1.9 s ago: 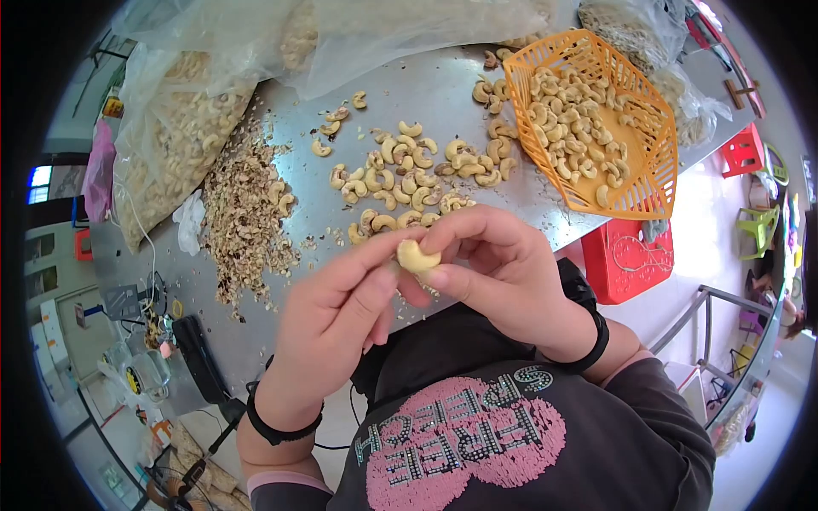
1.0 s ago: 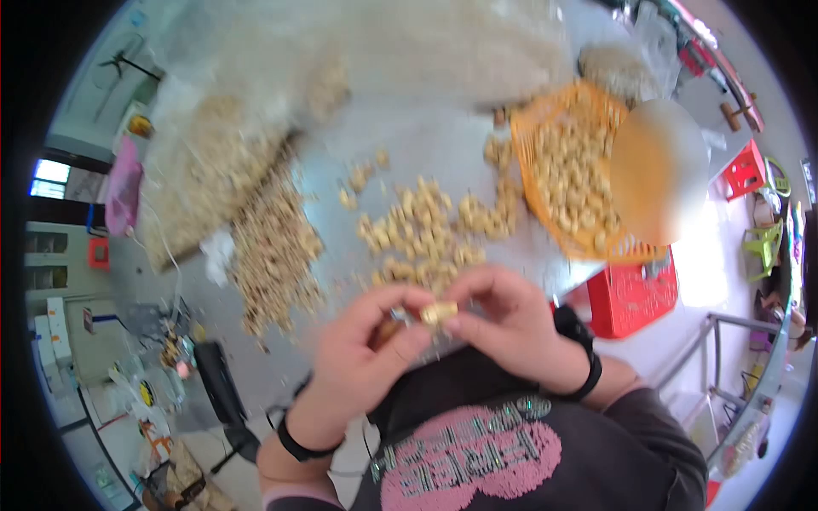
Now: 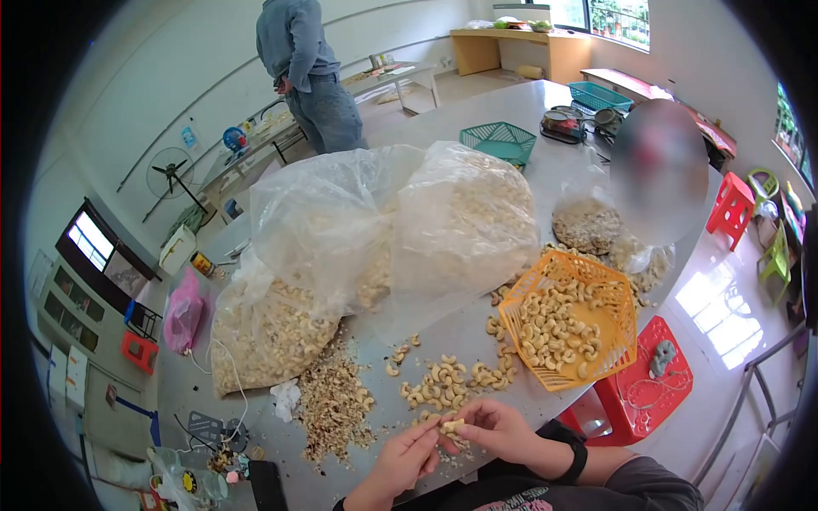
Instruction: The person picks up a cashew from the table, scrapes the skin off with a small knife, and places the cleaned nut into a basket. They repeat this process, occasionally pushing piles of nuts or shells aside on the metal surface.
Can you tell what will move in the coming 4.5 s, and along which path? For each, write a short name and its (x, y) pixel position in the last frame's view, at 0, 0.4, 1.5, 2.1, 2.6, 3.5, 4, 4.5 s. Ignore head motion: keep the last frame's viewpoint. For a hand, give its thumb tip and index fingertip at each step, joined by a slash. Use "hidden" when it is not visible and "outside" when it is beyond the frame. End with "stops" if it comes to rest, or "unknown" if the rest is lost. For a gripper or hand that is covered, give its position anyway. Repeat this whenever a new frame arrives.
small wooden-handled knife: hidden hidden hidden (379, 365) (418, 438) (443, 458) (446, 460) hidden
pale cashew nut: (452, 424) (563, 327) hidden hidden hidden hidden hidden hidden
cashew nut with skin patches: (403, 349) (403, 349) (403, 349) (393, 359) (443, 431) (458, 450) (456, 447) (454, 444)
left hand: (431, 434)/(447, 418) (416, 430)/(430, 418) (399, 360)/(391, 346) (396, 364)/(387, 360) (443, 440)/(430, 435) (441, 466)/(449, 431) (444, 469)/(450, 435) (444, 456)/(448, 433)
right hand: (460, 430)/(456, 421) (541, 337)/(565, 305) (465, 451)/(462, 439) (464, 447)/(461, 436) (452, 438)/(447, 421) (463, 440)/(449, 439) (458, 462)/(446, 435) (451, 461)/(448, 433)

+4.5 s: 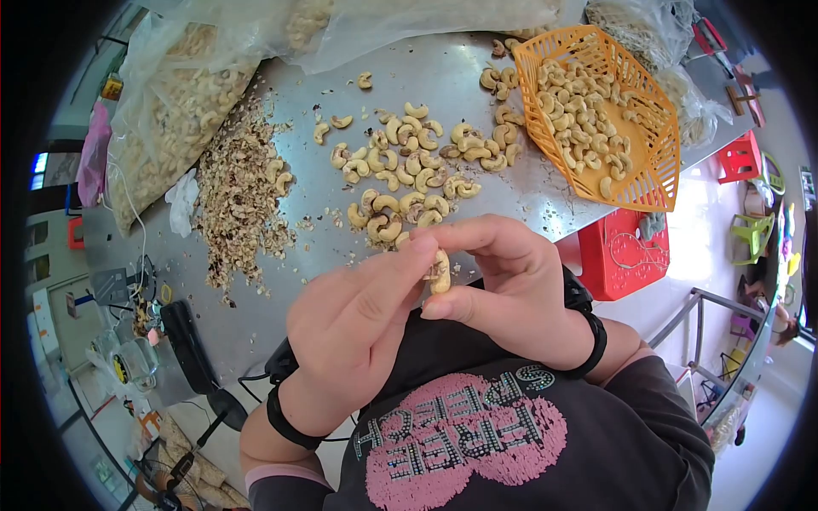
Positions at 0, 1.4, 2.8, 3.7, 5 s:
small wooden-handled knife: hidden (397, 254) (389, 265) (393, 277) (387, 291)
cashew nut with skin patches: (440, 271) (427, 243) (421, 256) (427, 258) (422, 280)
left hand: (409, 290)/(428, 243) (396, 267)/(406, 210) (386, 283)/(396, 231) (391, 290)/(405, 240) (386, 306)/(403, 262)
right hand: (429, 311)/(426, 241) (424, 278)/(425, 222) (423, 285)/(427, 233) (436, 281)/(428, 237) (436, 290)/(423, 258)

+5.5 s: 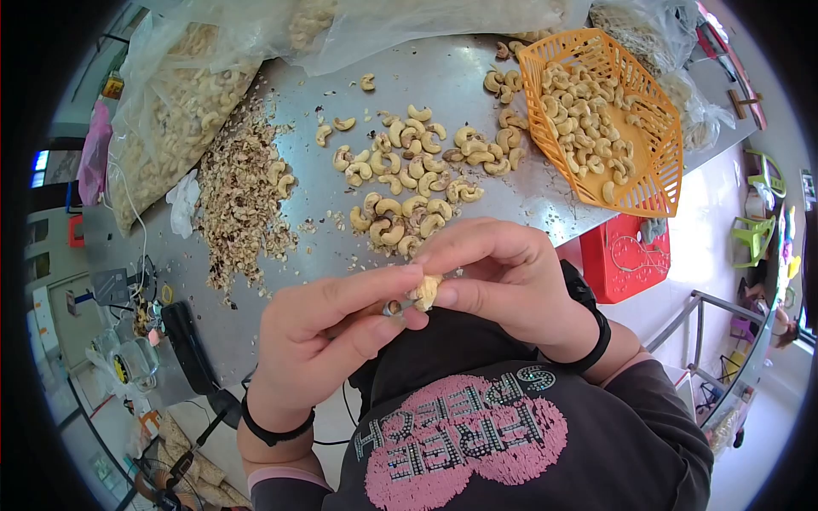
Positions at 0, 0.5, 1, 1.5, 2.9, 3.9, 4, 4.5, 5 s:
small wooden-handled knife: (392, 308) (396, 305) (396, 309) (392, 297) hidden (373, 291) (377, 296) (382, 310) (378, 302)
cashew nut with skin patches: (426, 291) (429, 289) (429, 284) (428, 284) (413, 283) (393, 270) (396, 272) (402, 283) (402, 287)
left hand: (389, 326)/(408, 272) (387, 318)/(409, 269) (394, 325)/(413, 268) (390, 314)/(404, 266) (381, 320)/(399, 268) (376, 306)/(370, 260) (381, 311)/(374, 265) (386, 324)/(382, 275) (380, 310)/(388, 280)
right hand: (445, 297)/(429, 267) (449, 298)/(434, 264) (448, 298)/(432, 263) (446, 294)/(434, 254) (433, 289)/(417, 261) (392, 295)/(386, 242) (397, 298)/(390, 245) (402, 309)/(397, 258) (399, 320)/(401, 264)

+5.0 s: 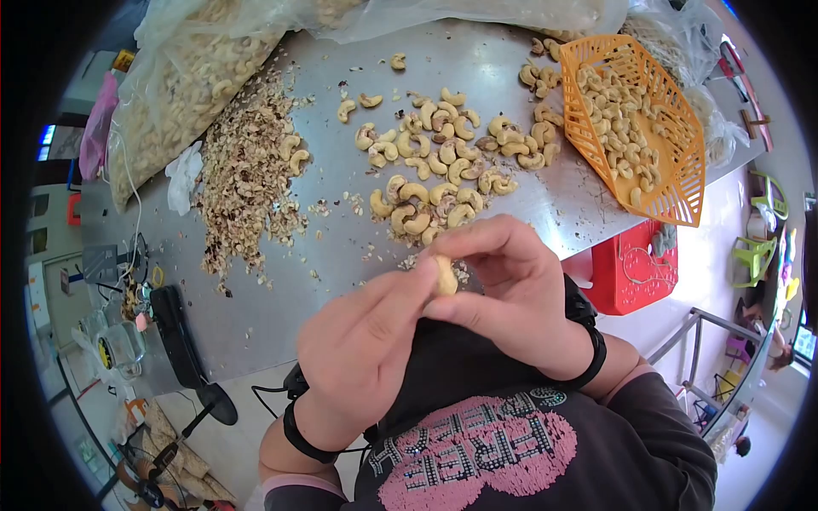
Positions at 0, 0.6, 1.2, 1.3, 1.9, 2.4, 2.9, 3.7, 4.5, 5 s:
small wooden-handled knife: (409, 294) (404, 282) hidden hidden hidden hidden (403, 321) (402, 296) (399, 289) (395, 281)
cashew nut with skin patches: (444, 276) (448, 273) (349, 445) (345, 459) (347, 455) (387, 410) (440, 307) (440, 296) (438, 291) (439, 268)
left hand: (410, 304)/(428, 266) (397, 298)/(409, 255) (387, 207)/(392, 187) (415, 194)/(418, 178) (455, 203)/(460, 188) (360, 209)/(378, 175) (400, 339)/(407, 283) (398, 315)/(415, 270) (395, 307)/(412, 261) (392, 292)/(404, 240)
right hand: (438, 316)/(443, 249) (446, 311)/(447, 244) (373, 456)/(306, 412) (372, 465)/(299, 428) (371, 464)/(299, 402) (402, 431)/(361, 369) (450, 341)/(431, 270) (451, 335)/(446, 265) (452, 326)/(446, 265) (459, 280)/(446, 254)

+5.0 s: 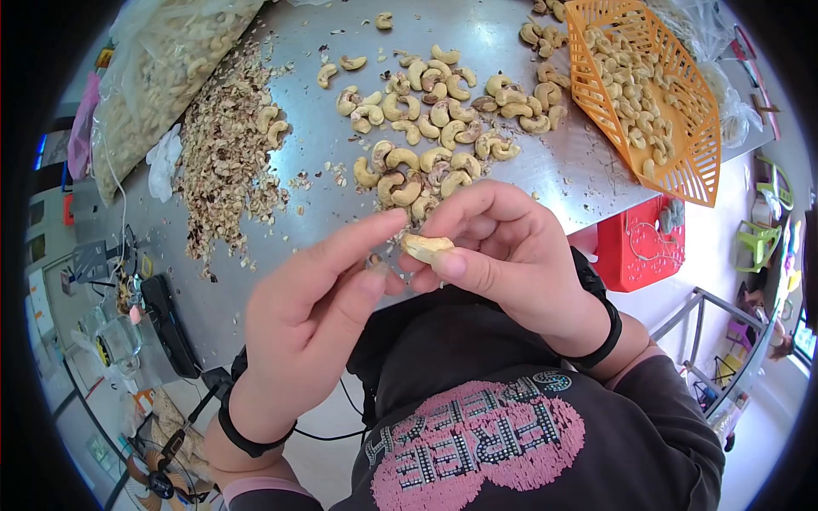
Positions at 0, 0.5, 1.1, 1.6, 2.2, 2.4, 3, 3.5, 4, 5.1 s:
small wooden-handled knife: (374, 263) (396, 276) (397, 286) (415, 289) (406, 293) (406, 292) (404, 290) (401, 286) (397, 281) (395, 278)
cashew nut with skin patches: (426, 248) (434, 233) (441, 263) (442, 271) (439, 274) (439, 275) (442, 270) (437, 274) (432, 269) (432, 263)
left hand: (371, 277)/(384, 214) (397, 297)/(408, 234) (392, 304)/(407, 238) (402, 301)/(431, 242) (408, 307)/(430, 245) (398, 298)/(429, 251) (403, 307)/(422, 247) (388, 293)/(424, 255) (395, 296)/(413, 239) (394, 295)/(407, 235)
right hand: (449, 262)/(434, 230) (456, 226)/(437, 209) (461, 246)/(436, 242) (450, 255)/(427, 247) (448, 255)/(425, 247) (452, 259)/(429, 246) (462, 249)/(441, 237) (453, 254)/(438, 243) (447, 254)/(434, 235) (450, 248)/(432, 237)

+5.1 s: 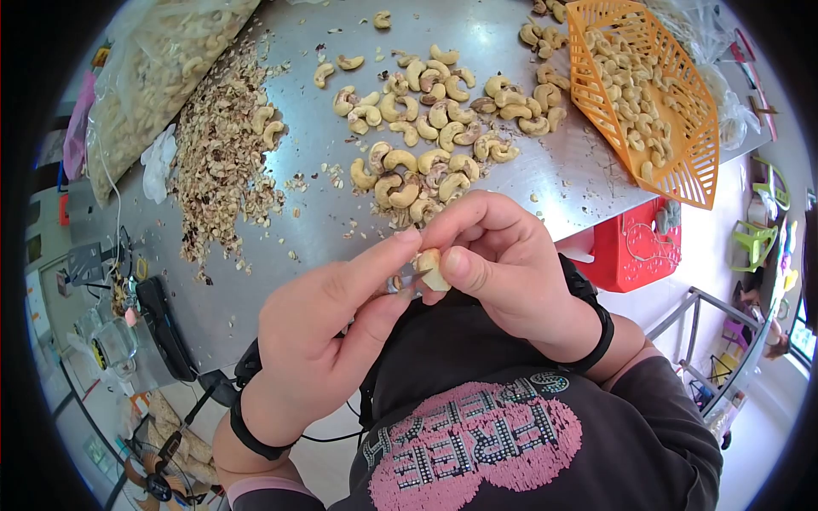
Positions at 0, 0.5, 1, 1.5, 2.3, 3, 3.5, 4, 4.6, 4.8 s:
small wooden-handled knife: (394, 284) (390, 279) (387, 275) (383, 271) hidden hidden (360, 278) (376, 278) (381, 301) (384, 303)
cashew nut with skin patches: (432, 270) (430, 274) (430, 254) (420, 249) (419, 258) (417, 258) (414, 275) (428, 274) stops
left hand: (392, 301)/(407, 241) (386, 298)/(416, 252) (373, 283)/(393, 232) (377, 290)/(388, 225) (366, 274)/(402, 229) (375, 280)/(397, 241) (385, 283)/(392, 266) (373, 292)/(376, 246) (384, 315)/(383, 242) (380, 315)/(383, 239)
right hand: (451, 254)/(432, 242) (446, 266)/(432, 241) (454, 249)/(432, 225) (450, 263)/(431, 226) (437, 277)/(443, 232) (435, 284)/(442, 234) (426, 301)/(431, 246) (454, 272)/(431, 244) (442, 296)/(412, 236) (437, 313)/(409, 236)

